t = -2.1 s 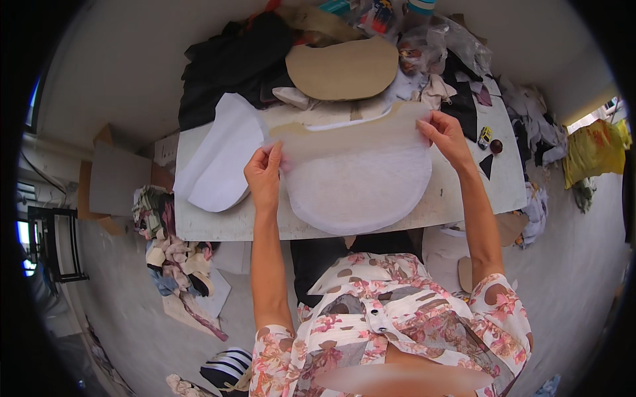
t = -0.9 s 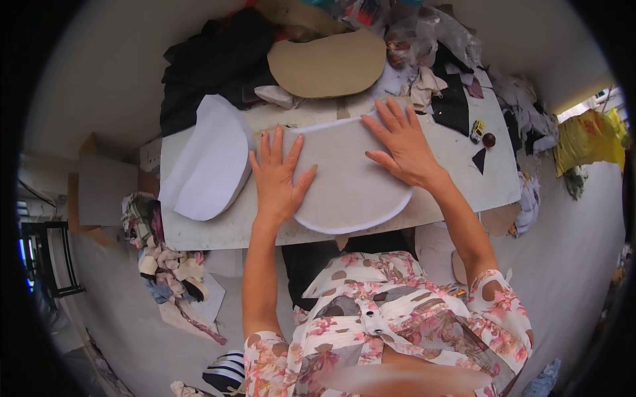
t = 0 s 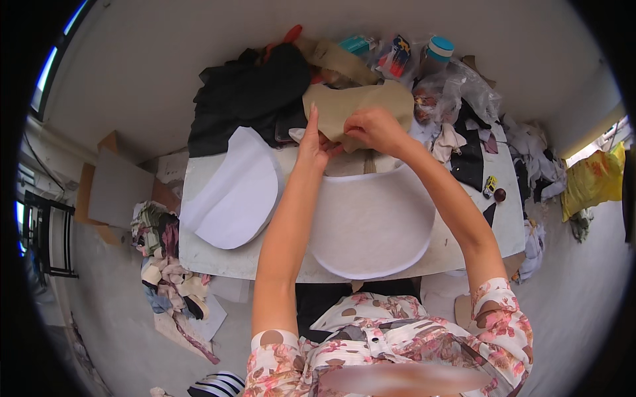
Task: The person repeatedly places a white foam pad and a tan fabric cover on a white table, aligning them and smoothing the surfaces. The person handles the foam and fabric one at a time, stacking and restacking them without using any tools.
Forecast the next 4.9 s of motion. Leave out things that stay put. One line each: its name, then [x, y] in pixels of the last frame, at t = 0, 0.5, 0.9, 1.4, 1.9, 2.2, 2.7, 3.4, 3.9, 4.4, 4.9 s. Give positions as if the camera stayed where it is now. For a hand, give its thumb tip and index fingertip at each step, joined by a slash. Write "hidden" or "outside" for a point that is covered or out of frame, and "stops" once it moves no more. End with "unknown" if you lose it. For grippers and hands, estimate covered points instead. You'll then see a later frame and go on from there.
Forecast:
tan curved fabric piece: [360, 111] [364, 137] [354, 134] [385, 240] [369, 230] [366, 222] [366, 221] [363, 225] stops
thin white curved sheet: [235, 192] [235, 192] [235, 192] [235, 192] [235, 192] [235, 192] [235, 192] [235, 192] [235, 192] [222, 204] [217, 212]
left hand: [317, 108]/[328, 120] [324, 110]/[322, 100] [259, 115]/[264, 101] [245, 187]/[252, 171] [278, 183]/[285, 181] [293, 178]/[287, 186] [294, 176]/[284, 176] [346, 212]/[334, 179] [302, 216]/[292, 195] [212, 248]/[211, 242] [226, 227]/[207, 222]
right hand: [350, 138]/[349, 134] [372, 121]/[361, 107] [437, 104]/[434, 101] [481, 156]/[469, 138] [435, 162]/[430, 157] [418, 160]/[424, 158] [417, 162]/[428, 148] [390, 209]/[399, 172] [346, 188]/[345, 177] [241, 211]/[243, 209] [244, 171]/[248, 176]

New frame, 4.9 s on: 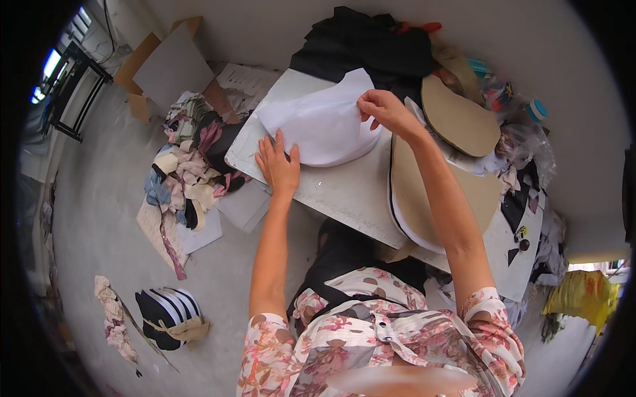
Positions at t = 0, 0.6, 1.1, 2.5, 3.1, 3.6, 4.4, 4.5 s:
thin white curved sheet: [323, 121] [462, 136] [407, 196] [440, 233] [441, 230] [434, 204] stops
left hand: [295, 147]/[276, 133] [363, 170]/[383, 166] [382, 184]/[375, 149] [330, 199]/[319, 197] [395, 153]/[395, 154] [392, 142]/[381, 143] [414, 189]/[418, 160] [414, 189]/[418, 160]
right hand: [360, 104]/[359, 111] [484, 162]/[482, 158] [440, 222]/[443, 217] [487, 237]/[483, 229] [501, 212]/[499, 209] [486, 194]/[487, 200] [455, 203]/[468, 178] [458, 200]/[470, 176]

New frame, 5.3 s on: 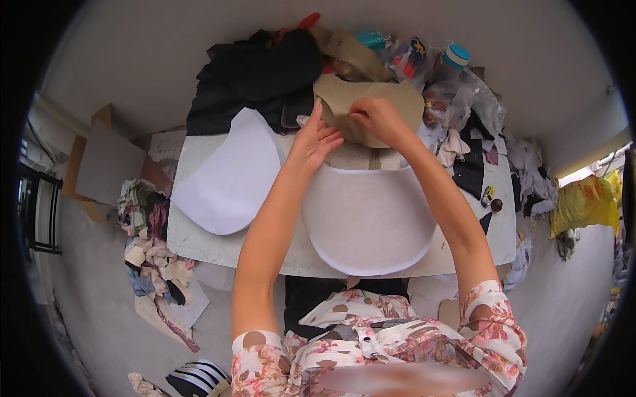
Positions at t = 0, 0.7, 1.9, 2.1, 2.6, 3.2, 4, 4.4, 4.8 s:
tan curved fabric piece: [366, 109] [359, 127] [369, 220] stops
thin white curved sheet: [231, 177] [231, 177] [231, 177] [231, 177] [231, 177] [231, 177] [218, 190] [325, 104] [343, 213]
left hand: [321, 107]/[327, 116] [303, 91]/[300, 86] [298, 170]/[293, 172] [299, 169]/[292, 172] [338, 196]/[325, 165] [306, 199]/[295, 179] [212, 204]/[196, 196] [212, 209]/[193, 200] [284, 213]/[286, 189]
right hand: [354, 118]/[353, 116] [429, 118]/[427, 107] [431, 170]/[431, 163] [428, 169]/[433, 163] [402, 190]/[416, 156] [327, 171]/[327, 165] [235, 174]/[238, 175] [381, 74]/[369, 84] [325, 259]/[328, 254]

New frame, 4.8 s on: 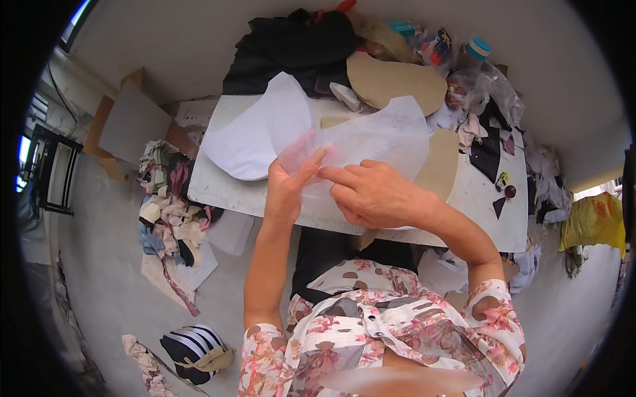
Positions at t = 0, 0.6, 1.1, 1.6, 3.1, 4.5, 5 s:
thin white curved sheet: [368, 149] [349, 195] [411, 176] [425, 188] [385, 191] [386, 180] [386, 180]
left hand: [313, 150]/[315, 135] [293, 175]/[305, 159] [316, 158]/[325, 148] [400, 183]/[399, 140] [323, 138]/[323, 143] [360, 167]/[357, 135] [327, 93]/[329, 92]
right hand: [345, 201]/[349, 195] [425, 177]/[428, 168] [460, 199]/[453, 188] [447, 209]/[440, 200] [454, 159]/[456, 163] [417, 143]/[423, 119] [372, 93]/[375, 92]

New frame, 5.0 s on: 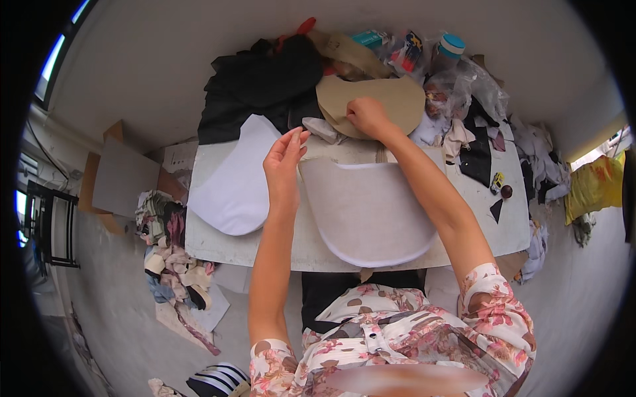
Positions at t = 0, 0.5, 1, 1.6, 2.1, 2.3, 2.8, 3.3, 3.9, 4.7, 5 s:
tan curved fabric piece: [372, 105] [368, 124] [358, 120] [398, 224] [377, 215] stops
thin white curved sheet: [235, 181] [235, 181] [235, 181] [235, 181] [235, 181] [235, 181] [235, 181] [235, 181] [235, 193] [342, 133] [338, 221]
left hand: [299, 135]/[302, 131] [339, 101]/[338, 101] [270, 107]/[269, 98] [269, 185]/[272, 170] [298, 170]/[299, 169] [306, 167]/[300, 169] [333, 186]/[321, 157] [343, 194]/[331, 166] [204, 235]/[207, 226] [227, 215]/[212, 208] [293, 223]/[299, 181]
right hand: [349, 118]/[351, 116] [365, 119]/[360, 99] [435, 107]/[431, 100] [492, 165]/[476, 148] [441, 159]/[437, 156] [431, 158]/[435, 155] [416, 172]/[427, 139] [399, 173]/[403, 149] [249, 203]/[251, 201] [393, 83]/[381, 90] [349, 249]/[351, 241]

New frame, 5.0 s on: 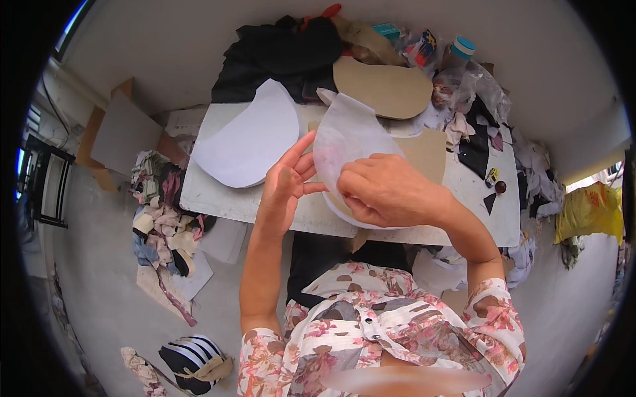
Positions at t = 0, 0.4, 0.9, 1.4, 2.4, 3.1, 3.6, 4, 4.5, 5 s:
thin white curved sheet: [353, 147] [331, 192] [329, 212] [381, 201] [378, 181] [391, 171] stops
left hand: [303, 161]/[311, 132] [318, 164]/[313, 155] [243, 212]/[235, 198] [307, 145]/[306, 144] [314, 138]/[303, 132] [338, 158]/[335, 133] [354, 162]/[358, 132] [367, 181]/[376, 152] [352, 197]/[357, 154] [356, 236]/[360, 192]
right hand: [351, 199]/[355, 190] [339, 229]/[339, 204] [420, 195]/[419, 184] [446, 159]/[446, 159] [433, 147]/[445, 138] [389, 163]/[394, 136] [457, 149]/[448, 127] [456, 150]/[453, 136] [439, 156]/[443, 135] [385, 163]/[387, 136]

